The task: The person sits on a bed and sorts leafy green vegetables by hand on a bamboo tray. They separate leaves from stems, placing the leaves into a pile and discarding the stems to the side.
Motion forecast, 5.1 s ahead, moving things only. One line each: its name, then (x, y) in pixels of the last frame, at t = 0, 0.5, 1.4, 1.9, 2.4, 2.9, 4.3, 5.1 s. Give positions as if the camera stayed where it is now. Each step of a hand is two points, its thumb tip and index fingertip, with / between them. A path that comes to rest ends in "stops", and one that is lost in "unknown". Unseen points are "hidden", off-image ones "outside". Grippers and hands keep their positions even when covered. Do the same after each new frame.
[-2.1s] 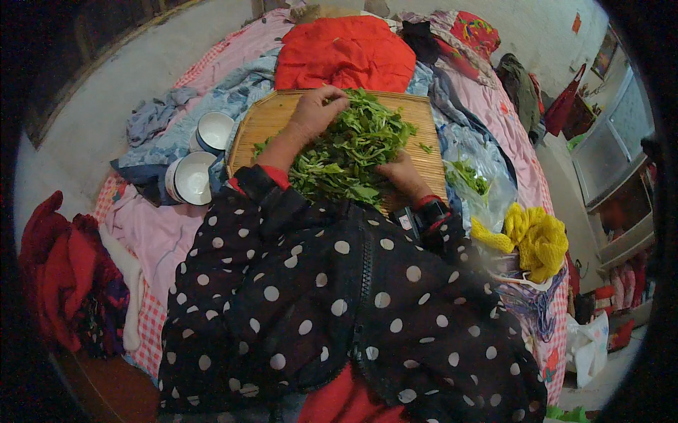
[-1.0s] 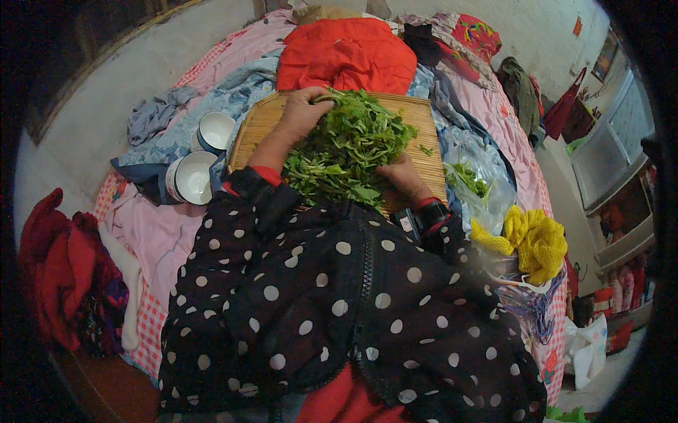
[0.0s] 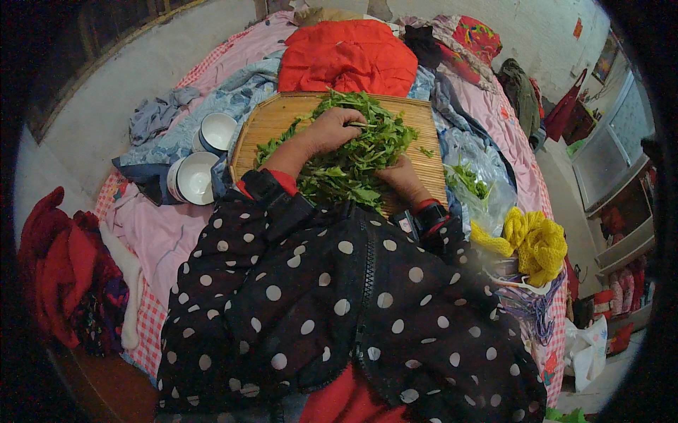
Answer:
left hand: (359, 133)/(364, 127) (358, 139)/(365, 133) (355, 134)/(352, 114) (352, 139)/(347, 116) (358, 152)/(357, 113) (356, 173)/(359, 119) (353, 159)/(358, 119) (345, 141)/(347, 115)

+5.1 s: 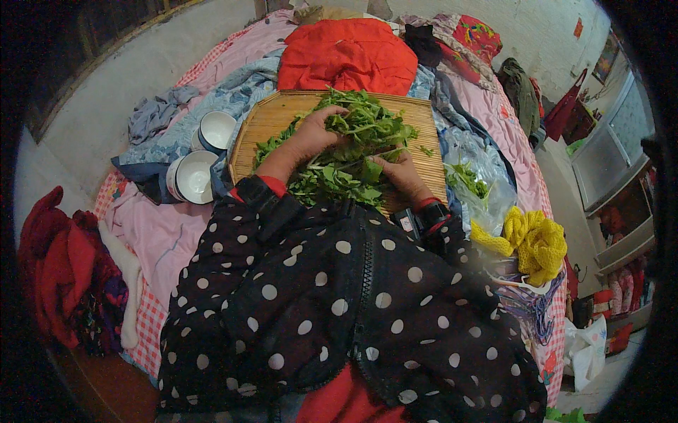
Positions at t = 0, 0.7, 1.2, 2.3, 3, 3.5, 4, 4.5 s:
bunch of leafy greens: (361, 125) (348, 117) stops
long-stemmed leafy green stalk: (366, 161) (354, 158) (354, 158) (357, 156) (359, 151) (351, 157) (345, 156) (352, 152)
left hand: (345, 140)/(347, 113) (333, 120)/(330, 104) (328, 117)/(322, 103) (336, 105)/(337, 99) (343, 145)/(342, 131) (340, 146)/(342, 131) (328, 146)/(333, 132) (327, 144)/(330, 130)

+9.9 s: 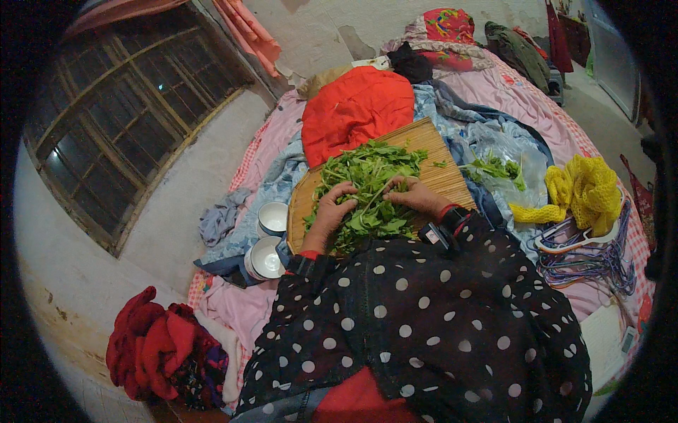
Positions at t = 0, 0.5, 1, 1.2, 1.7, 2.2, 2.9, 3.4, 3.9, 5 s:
left hand: (355, 203)/(355, 192) (355, 205)/(356, 193) (354, 204)/(355, 194) (355, 205)/(356, 194) (356, 204)/(357, 192) (357, 204)/(357, 192) (356, 191)/(352, 175) (373, 202)/(373, 188) (370, 201)/(367, 196) (368, 200)/(369, 194)
right hand: (385, 198)/(387, 194) (386, 198)/(386, 193) (385, 198)/(386, 193) (387, 198)/(386, 193) (389, 198)/(387, 192) (389, 196)/(388, 189) (391, 191)/(391, 188) stops

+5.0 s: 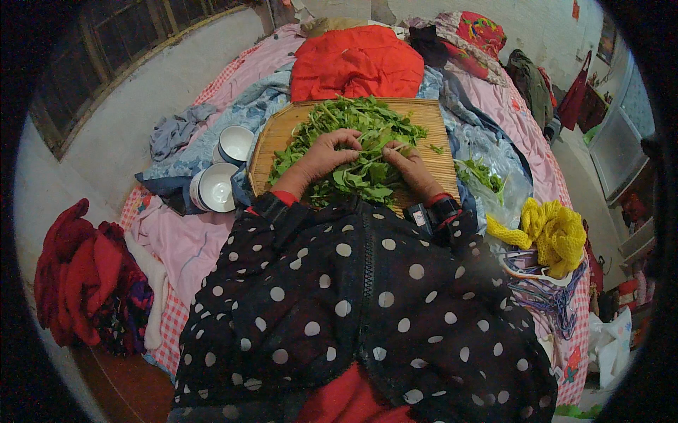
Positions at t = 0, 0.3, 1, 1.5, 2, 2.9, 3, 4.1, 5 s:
left hand: (356, 157)/(358, 150) (355, 157)/(357, 151) (353, 152)/(354, 148) (354, 152)/(354, 149) (353, 153)/(354, 149) (353, 152)/(353, 147) (353, 152)/(353, 147) (346, 141)/(347, 130) (321, 217)/(321, 207)

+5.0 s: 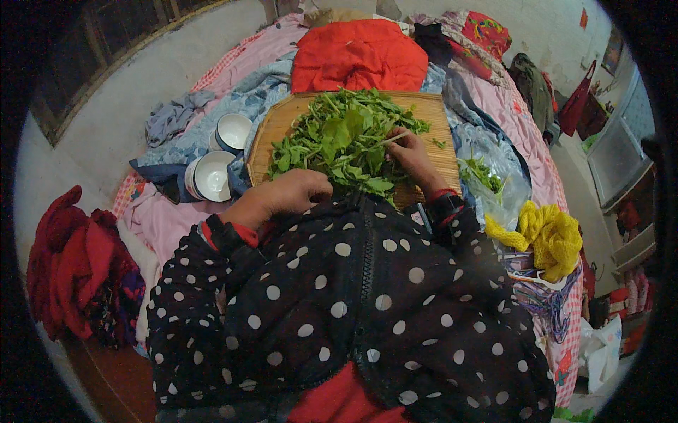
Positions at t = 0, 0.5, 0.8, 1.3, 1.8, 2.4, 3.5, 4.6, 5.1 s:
long-stemmed leafy green stalk: (362, 145) (361, 144) (365, 130) (363, 137) (364, 139) (370, 150) (374, 149) (369, 157) (371, 147)
left hand: (319, 209)/(320, 199) (320, 209)/(321, 199) (324, 199)/(326, 190) (317, 199)/(327, 192) (348, 120)/(351, 113) (356, 144)/(360, 136) (351, 144)/(351, 139) (360, 152)/(364, 140) (351, 141)/(353, 135)
right hand: (386, 143)/(387, 141) (386, 143)/(387, 142) (391, 131)/(391, 126) (391, 129)/(386, 116) (378, 118)/(377, 107) (391, 132)/(392, 131) (415, 121)/(414, 113) (383, 142)/(382, 135) (391, 132)/(391, 128)

